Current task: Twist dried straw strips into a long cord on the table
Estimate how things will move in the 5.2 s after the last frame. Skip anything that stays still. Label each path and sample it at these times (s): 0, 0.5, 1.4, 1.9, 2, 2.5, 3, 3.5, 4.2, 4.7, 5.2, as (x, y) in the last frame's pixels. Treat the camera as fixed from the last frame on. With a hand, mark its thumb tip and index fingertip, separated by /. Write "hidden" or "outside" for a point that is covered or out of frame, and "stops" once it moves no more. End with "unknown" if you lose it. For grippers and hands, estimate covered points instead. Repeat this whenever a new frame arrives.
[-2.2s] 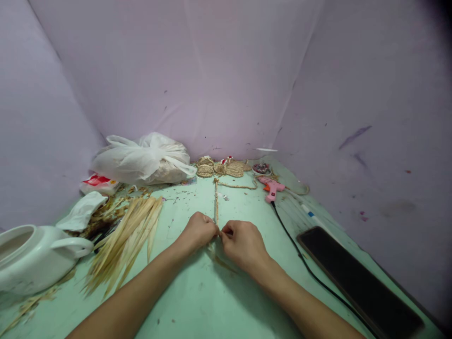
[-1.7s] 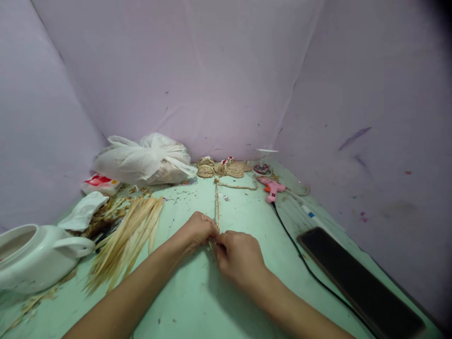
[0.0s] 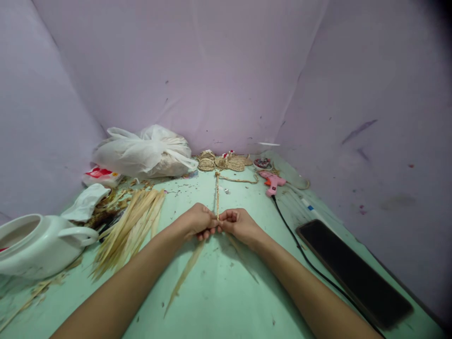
left hand: (221, 226)/(218, 232) (217, 230)/(216, 231) (215, 228)/(215, 231) (215, 239)/(216, 241) (217, 241)/(218, 242) (221, 227)/(219, 232) (219, 231)/(215, 230) (218, 229)/(215, 231) (181, 203)/(181, 206) (157, 204)/(155, 204) unknown
right hand: (218, 225)/(217, 227) (226, 232)/(226, 235) (217, 224)/(218, 229) (220, 227)/(220, 227) (220, 228)/(221, 227) (218, 229)/(219, 226) (226, 240)/(223, 243) (222, 216)/(222, 224) (217, 225)/(221, 232) stops

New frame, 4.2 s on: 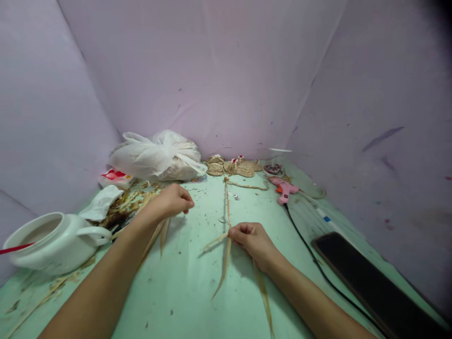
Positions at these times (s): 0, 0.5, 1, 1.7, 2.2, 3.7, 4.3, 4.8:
long dried straw strip: hidden hidden hidden (185, 276) (219, 289) (261, 283) (269, 285) (271, 285)
left hand: (193, 207)/(192, 210) (169, 207)/(166, 206) unknown

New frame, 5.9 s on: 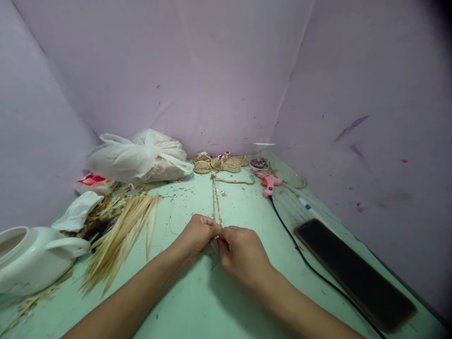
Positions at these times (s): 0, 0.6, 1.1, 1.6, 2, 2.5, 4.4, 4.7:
right hand: (223, 243)/(217, 245) (218, 241)/(218, 239) (219, 229)/(222, 239) (217, 229)/(218, 235) (216, 228)/(219, 237) (225, 236)/(221, 241) (220, 240)/(221, 242) (221, 240)/(224, 242)

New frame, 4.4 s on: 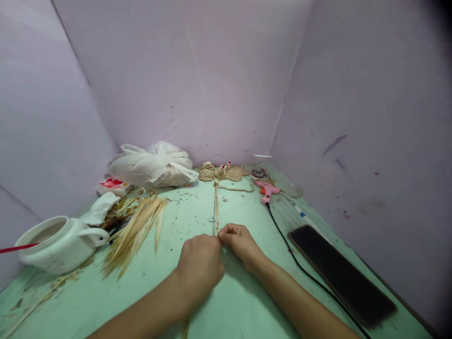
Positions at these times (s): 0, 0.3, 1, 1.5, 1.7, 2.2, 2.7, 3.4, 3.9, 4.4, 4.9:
left hand: (214, 253)/(215, 253) (226, 267)/(226, 270) (217, 238)/(214, 243) (220, 239)/(212, 243) (218, 239)/(212, 242) (218, 239)/(213, 243) (216, 243)/(216, 245) (219, 242)/(212, 243) (217, 241)/(212, 243) unknown
right hand: (220, 237)/(221, 239) (220, 237)/(223, 239) (227, 238)/(223, 240) (226, 236)/(223, 240) (226, 235)/(224, 241) (223, 237)/(224, 240) (225, 242)/(224, 249) (239, 237)/(246, 241) (217, 234)/(220, 243) (214, 232)/(216, 238) (215, 231)/(219, 240)

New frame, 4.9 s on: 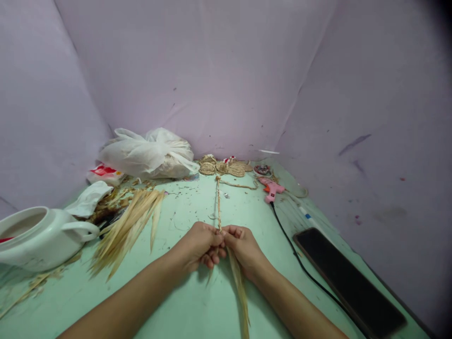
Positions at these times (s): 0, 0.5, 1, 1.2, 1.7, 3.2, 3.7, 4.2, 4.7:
pale dried straw strip: (155, 224) (155, 224) (155, 224) (155, 224) (155, 224) (191, 220) (170, 269) (188, 278) hidden
left hand: (223, 234)/(223, 237) (216, 243)/(212, 248) (223, 245)/(219, 249) (223, 241)/(218, 247) (200, 234)/(195, 243) (187, 220)/(184, 224) (207, 234)/(205, 240) (218, 243)/(208, 251) (201, 226)/(199, 230)
right hand: (218, 231)/(222, 242) (230, 244)/(225, 247) (224, 258)/(222, 264) (228, 230)/(224, 237) (219, 238)/(219, 248) (219, 238)/(219, 248) (220, 237)/(222, 248) stops

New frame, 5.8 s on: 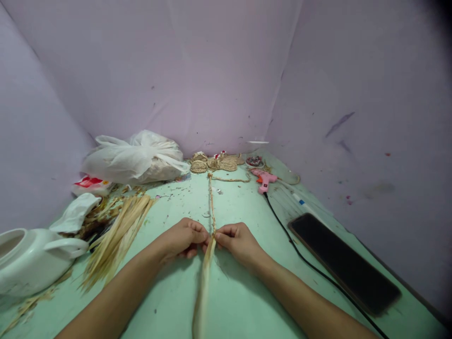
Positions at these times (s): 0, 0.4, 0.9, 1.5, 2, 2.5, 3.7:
pale dried straw strip: (203, 290) (206, 291) (227, 287) (243, 291) (242, 289) hidden hidden
left hand: (210, 238)/(208, 245) (214, 240)/(212, 241) (221, 238)/(213, 242) (214, 240)/(209, 244) (215, 240)/(211, 247) (219, 242)/(214, 247) (211, 243)/(207, 256)
right hand: (215, 236)/(216, 247) (215, 236)/(216, 246) (215, 234)/(216, 244) (218, 234)/(218, 246) (220, 235)/(218, 248) (221, 263)/(216, 260) (216, 238)/(217, 249)

